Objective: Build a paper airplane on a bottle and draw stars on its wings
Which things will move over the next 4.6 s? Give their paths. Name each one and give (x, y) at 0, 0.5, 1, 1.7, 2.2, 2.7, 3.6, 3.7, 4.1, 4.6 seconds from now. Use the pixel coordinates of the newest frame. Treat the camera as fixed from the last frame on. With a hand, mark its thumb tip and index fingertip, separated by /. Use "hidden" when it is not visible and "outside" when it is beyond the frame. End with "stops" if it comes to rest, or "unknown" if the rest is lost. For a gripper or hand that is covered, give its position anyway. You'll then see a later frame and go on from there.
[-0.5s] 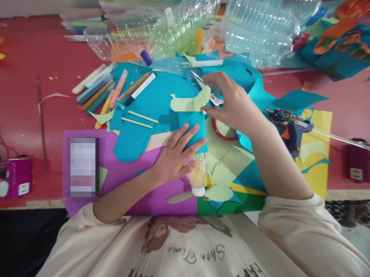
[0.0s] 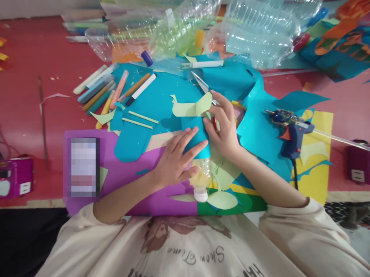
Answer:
left hand: (200, 171)/(207, 141) (191, 133)/(197, 108) (189, 135)/(196, 111) (189, 135)/(197, 114) (190, 134)/(197, 113) (189, 137)/(196, 110) (188, 136)/(198, 112) (188, 135)/(199, 112) (188, 136)/(194, 111) (188, 136)/(191, 112)
right hand: (205, 120)/(199, 111) (205, 121)/(198, 109) (205, 122)/(198, 111) (203, 122)/(195, 111) (203, 123)/(198, 110) (200, 125)/(194, 114) (201, 126)/(192, 116) (201, 125)/(192, 116) (201, 125)/(191, 113) (200, 125)/(193, 112)

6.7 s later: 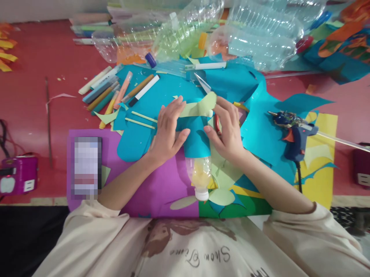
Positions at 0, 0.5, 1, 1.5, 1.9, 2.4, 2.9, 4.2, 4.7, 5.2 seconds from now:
plastic bottle airplane with blue wrap and light green tail: (198, 149) (197, 154) (200, 136) (192, 99) (191, 99) (194, 100) (182, 91) stops
rounded blue paper wing with green edge strip: (135, 141) (135, 141) (135, 141) (135, 141) (135, 141) (135, 141) (139, 141) (205, 193) (206, 203) (197, 180)
left hand: (190, 133)/(188, 103) (195, 130)/(189, 99) (171, 126)/(164, 104) (157, 120)/(146, 97) (156, 120)/(143, 95) (136, 127)/(127, 119) (141, 128)/(135, 124) (200, 159)/(189, 147) (207, 162)/(180, 167) (201, 153)/(199, 152)
right hand: (203, 130)/(203, 106) (195, 176)/(204, 138) (210, 153)/(209, 124) (207, 103)/(194, 89) (209, 111)/(203, 91) (195, 126)/(206, 103) (199, 146)/(199, 125) (213, 168)/(206, 161) (276, 145)/(280, 145) (289, 142)/(299, 142)

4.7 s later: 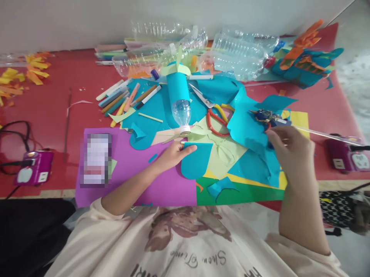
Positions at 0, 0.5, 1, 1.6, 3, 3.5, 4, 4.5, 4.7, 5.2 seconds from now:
rounded blue paper wing with green edge strip: (196, 159) (191, 154) (191, 153) (192, 158) (189, 152) stops
dark blue hot glue gun: (277, 123) (276, 124) (282, 122) (297, 121) (242, 155) (221, 164) stops
large blue paper offcut: (252, 123) (252, 123) (252, 123) (274, 101) (249, 130) stops
left hand: (201, 147)/(178, 155) (196, 142)/(195, 144) (195, 142)/(194, 146) (195, 142)/(195, 145) (193, 141)/(199, 135) (186, 140)/(197, 131) (185, 142)/(199, 134) (181, 142)/(198, 134) stops
right hand: (258, 134)/(262, 135) (272, 135)/(281, 134) (273, 137)/(287, 134) (278, 132)/(285, 131) (233, 161)/(231, 165) (207, 169)/(208, 176) (204, 168)/(209, 177) (204, 167)/(208, 176) (204, 167)/(208, 175) (205, 166)/(212, 179)

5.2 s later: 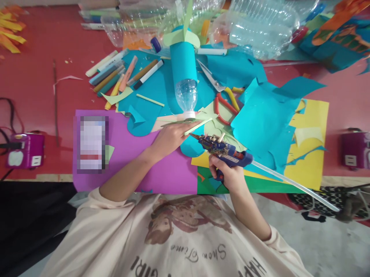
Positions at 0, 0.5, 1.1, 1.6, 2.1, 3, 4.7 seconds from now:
rounded blue paper wing with green edge strip: (193, 142) (193, 142) (193, 142) (193, 142) (193, 142) (193, 142) (149, 129)
dark blue hot glue gun: (225, 154) (228, 152) (232, 151) (235, 149) (237, 148) (244, 146) (298, 126)
left hand: (184, 130)/(203, 121) (190, 130)/(204, 121) (191, 131)/(204, 121) (191, 131)/(203, 121) (192, 132)/(204, 121) (195, 134)/(204, 122) (152, 114)/(146, 112)
right hand: (209, 158)/(214, 170) (211, 156)/(216, 170) (214, 154)/(219, 166) (217, 153)/(220, 162) (220, 151)/(224, 160) (227, 150)/(230, 159) (304, 126)/(293, 141)

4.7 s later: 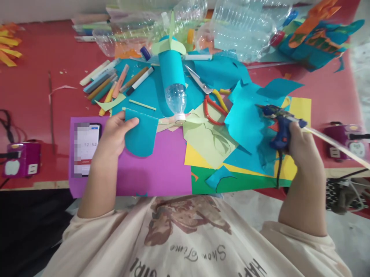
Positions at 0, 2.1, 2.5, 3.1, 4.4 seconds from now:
plastic bottle airplane with blue wrap and light green tail: (173, 78) (184, 128) stops
rounded blue paper wing with green edge strip: (141, 133) (147, 127) (150, 124) stops
dark blue hot glue gun: (283, 123) (275, 126) stops
left hand: (142, 119)/(138, 117) (159, 111)/(161, 111) (161, 107)/(165, 107) (162, 108)/(165, 114) (164, 108)/(168, 114)
right hand: (289, 123)/(280, 138) (179, 153)/(179, 124) (178, 154)/(178, 122) stops

